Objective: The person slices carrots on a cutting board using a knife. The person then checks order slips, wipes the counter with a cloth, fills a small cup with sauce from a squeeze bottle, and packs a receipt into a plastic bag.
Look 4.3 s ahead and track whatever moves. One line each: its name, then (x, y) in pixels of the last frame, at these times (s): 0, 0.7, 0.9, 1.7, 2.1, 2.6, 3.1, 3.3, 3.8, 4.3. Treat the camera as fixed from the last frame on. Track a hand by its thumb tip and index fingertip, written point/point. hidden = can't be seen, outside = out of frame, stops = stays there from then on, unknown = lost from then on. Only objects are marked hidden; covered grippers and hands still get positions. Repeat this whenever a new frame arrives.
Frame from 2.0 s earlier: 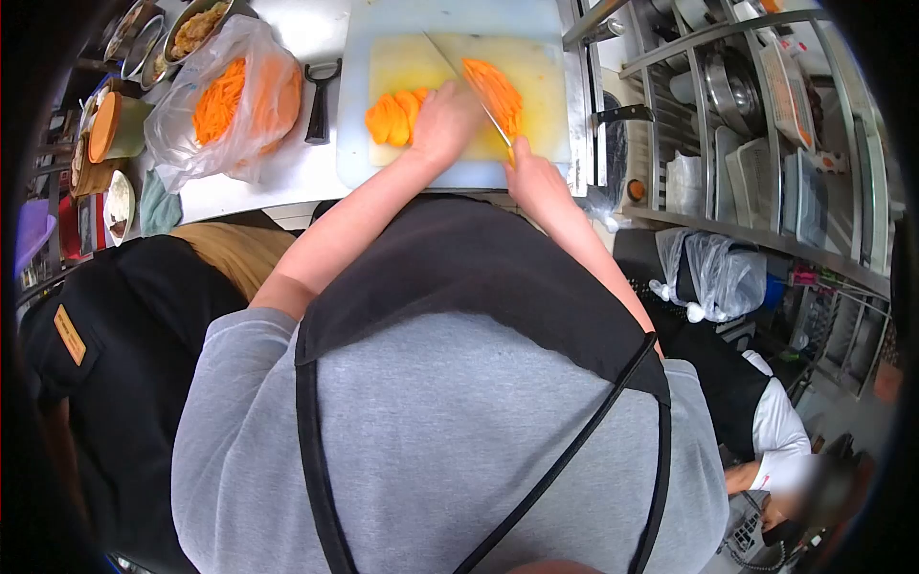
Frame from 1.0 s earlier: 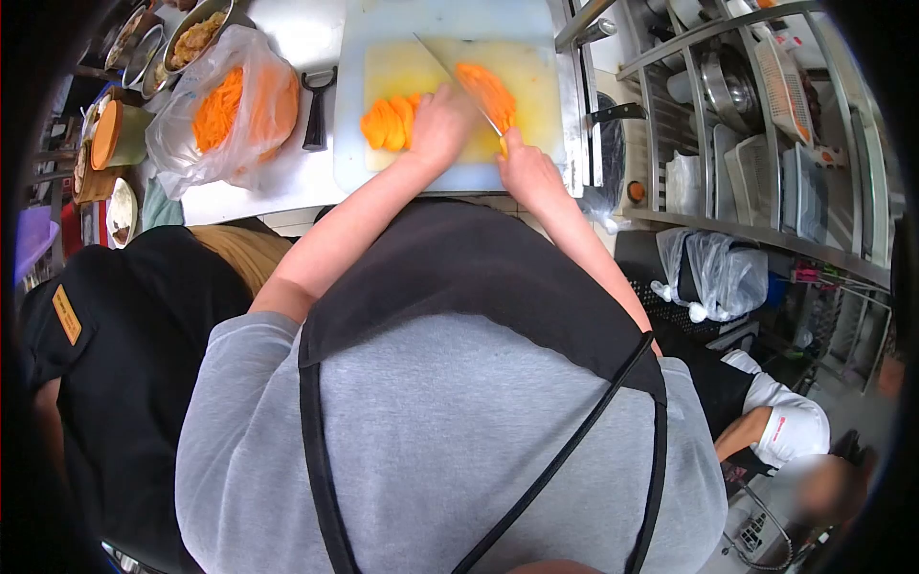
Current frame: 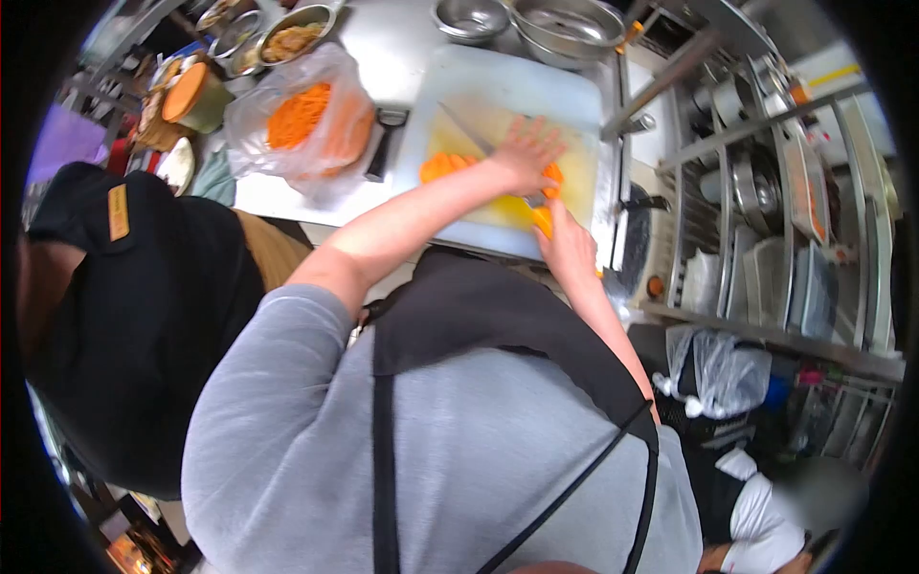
chef's knife with yellow handle: (514, 178) (524, 195) (525, 193) (527, 196) (531, 196) (531, 197) (535, 196) (538, 199) (533, 192) (528, 191)
stack of carrot slices: (466, 175) (466, 175) (466, 175) (473, 185) (486, 179) (493, 182) (512, 182) stops
left hand: (554, 185)/(564, 141) (487, 122)/(486, 116) (480, 133)/(478, 129) (479, 177)/(481, 164) (495, 168)/(497, 159) (476, 186)/(475, 180) (495, 190)/(513, 164) (507, 191)/(520, 166) (512, 181)/(513, 176) (511, 180)/(513, 175)
right hand: (538, 228)/(554, 211) (535, 238)/(548, 231) (533, 236)/(549, 232) (534, 238)/(550, 230) (540, 241)/(555, 232) (539, 234)/(555, 230) (542, 234)/(559, 231) (546, 246)/(559, 240) (544, 241)/(558, 236) (541, 239)/(552, 236)

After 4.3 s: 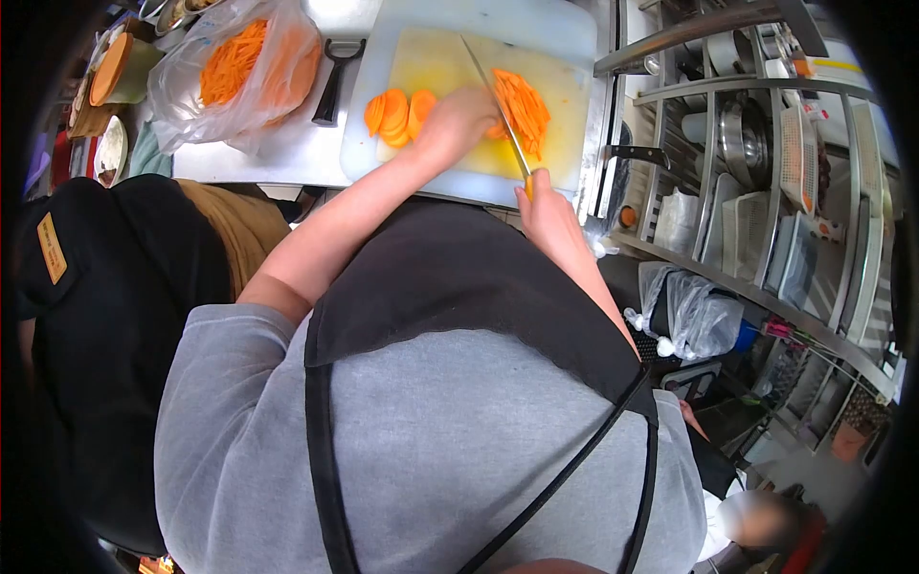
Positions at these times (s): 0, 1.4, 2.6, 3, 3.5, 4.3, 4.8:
chef's knife with yellow handle: (511, 135) (499, 105) (502, 115) (499, 108) (499, 113) (492, 101) (494, 114)
right hand: (526, 192)/(538, 188) (512, 155)/(529, 147) (514, 169)/(531, 157) (511, 160)/(529, 152) (511, 162)/(522, 159) (507, 152)/(517, 144) (506, 167)/(520, 158)

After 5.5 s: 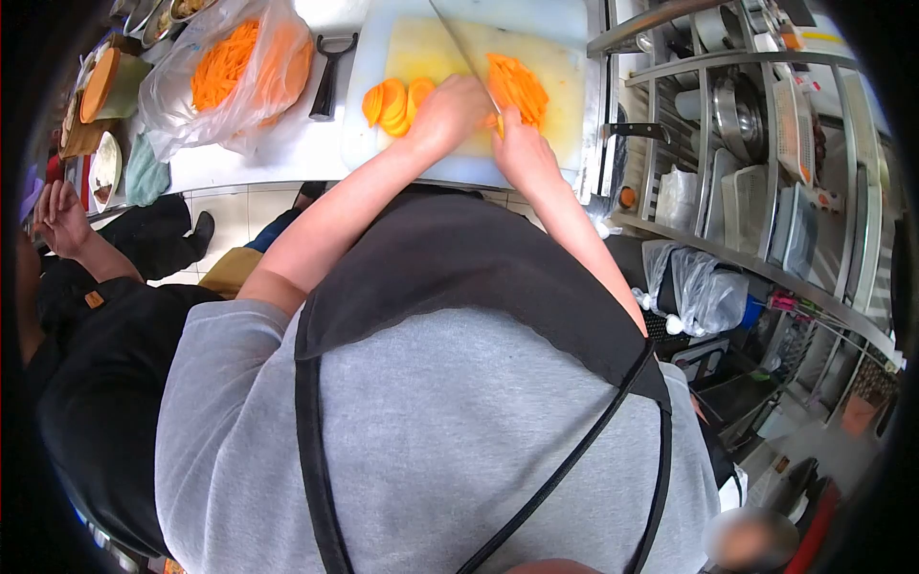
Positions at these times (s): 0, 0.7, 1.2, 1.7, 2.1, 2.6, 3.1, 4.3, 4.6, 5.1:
chef's knife with yellow handle: (484, 85) (493, 106) (490, 109) (483, 104) (485, 110) (483, 110) (478, 106) (465, 87) stops
stack of carrot slices: (487, 118) (484, 117) (480, 118) (474, 117) (475, 117) (473, 117) (471, 119) (468, 119) stops
left hand: (484, 112)/(483, 108) (479, 112)/(478, 106) (474, 111)/(475, 106) (471, 109)/(470, 104) (469, 111)/(471, 105) (468, 112)/(468, 106) (465, 112)/(467, 109) (460, 114)/(461, 109) stops
right hand: (494, 133)/(510, 123) (504, 157)/(519, 147) (502, 160)/(517, 150) (496, 156)/(509, 147) (496, 159)/(512, 150) (496, 160)/(510, 150) (488, 158)/(504, 147) (484, 138)/(494, 130) (476, 138)/(489, 128) (473, 135)/(483, 127)

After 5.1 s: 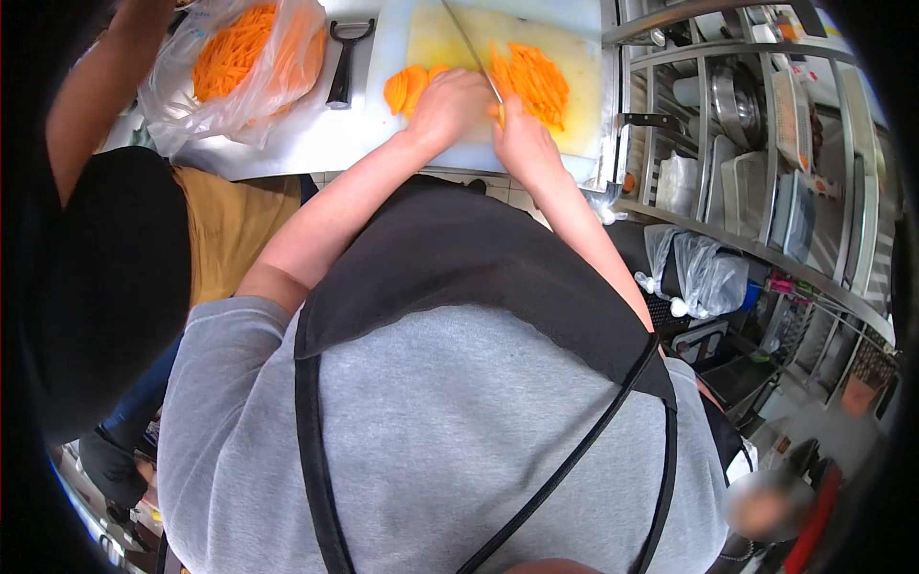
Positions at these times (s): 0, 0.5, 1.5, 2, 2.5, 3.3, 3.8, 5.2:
chef's knife with yellow handle: (487, 76) (486, 74) (485, 76) (486, 82) (490, 90) (483, 78) (486, 85) (520, 91)
left hand: (484, 103)/(485, 99) (483, 103)/(484, 100) (477, 109)/(481, 100) (475, 107)/(479, 101) (474, 107)/(479, 101) (477, 108)/(481, 103) (476, 109)/(478, 103) (545, 108)/(541, 45)
right hand: (501, 123)/(510, 116) (497, 122)/(510, 114) (498, 128)/(511, 117) (501, 132)/(512, 121) (504, 144)/(515, 132) (496, 129)/(508, 119) (499, 131)/(512, 123) (556, 143)/(573, 127)

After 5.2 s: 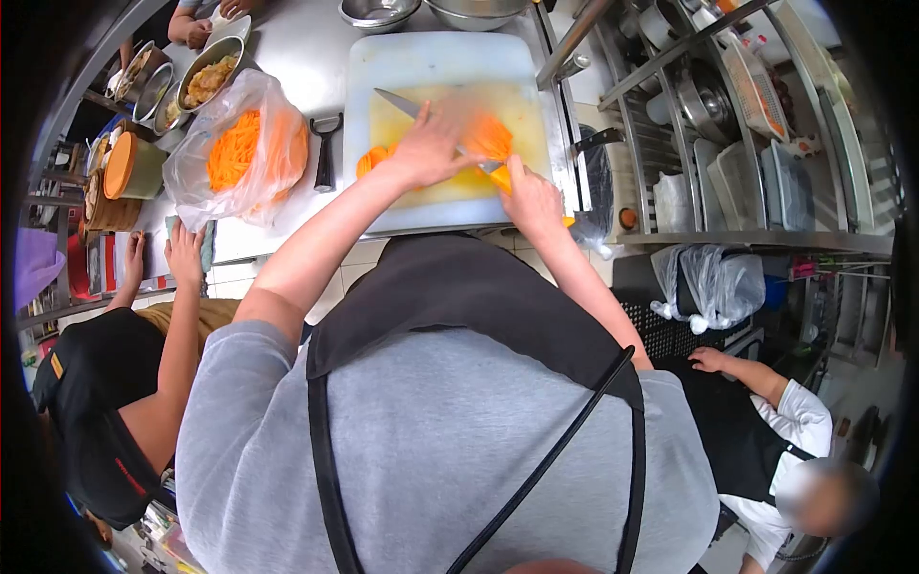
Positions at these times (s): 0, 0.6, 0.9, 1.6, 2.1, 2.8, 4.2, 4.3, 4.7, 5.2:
chef's knife with yellow handle: (462, 148) (480, 151) (470, 169) (492, 131) (492, 134) (465, 159) (473, 166) (473, 155) (437, 97) (403, 213)
stack of carrot slices: hidden (410, 165) (410, 165) (410, 165) (410, 165) (404, 176) (433, 161) (433, 161) (420, 155) hidden
left hand: (481, 156)/(466, 103) (514, 114)/(526, 73) (476, 77)/(474, 40) (482, 148)/(465, 149) (403, 142)/(404, 126) (409, 174)/(417, 148) (421, 171)/(429, 153) (422, 169)/(429, 152) (349, 222)/(343, 207) (350, 463)/(347, 461)
right hand: (505, 185)/(514, 166) (501, 194)/(517, 179) (490, 205)/(506, 201) (507, 181)/(514, 175) (508, 182)/(519, 184) (491, 186)/(503, 185) (497, 202)/(504, 187) (496, 192)/(502, 175) (485, 107)/(468, 83) (262, 254)/(236, 242)

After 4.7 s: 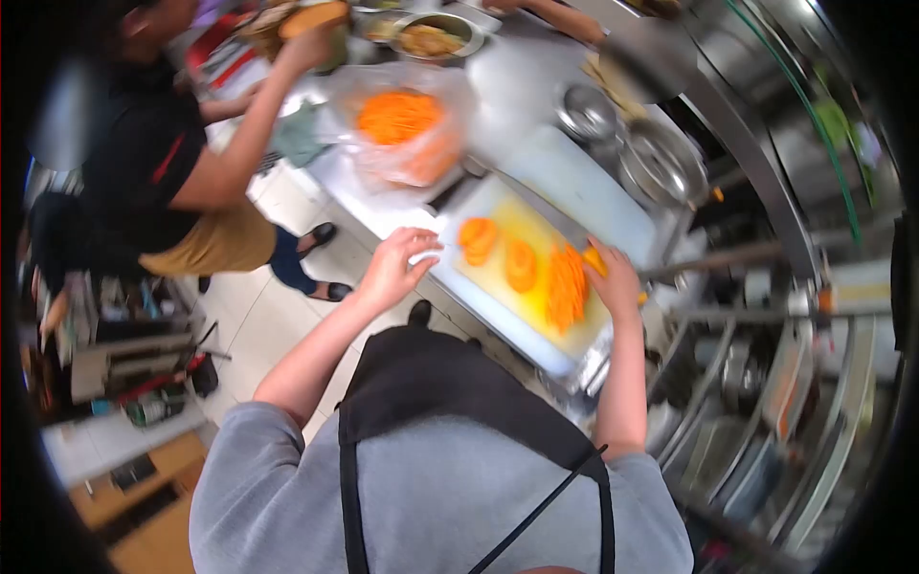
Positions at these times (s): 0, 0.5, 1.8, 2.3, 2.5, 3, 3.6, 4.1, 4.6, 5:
chef's knife with yellow handle: (566, 230) (481, 308) hidden hidden hidden hidden hidden hidden hidden hidden
left hand: (432, 261)/(437, 247) (253, 399)/(253, 396) (102, 190)/(102, 192) (73, 142)/(73, 143) (60, 179)/(60, 177) unknown
right hand: (589, 266)/(594, 238) (358, 225)/(350, 197) (125, 162)/(129, 155) (138, 90)/(141, 85) (114, 98)/(115, 95) (119, 88)/(120, 85) (65, 168)/(64, 168) unknown

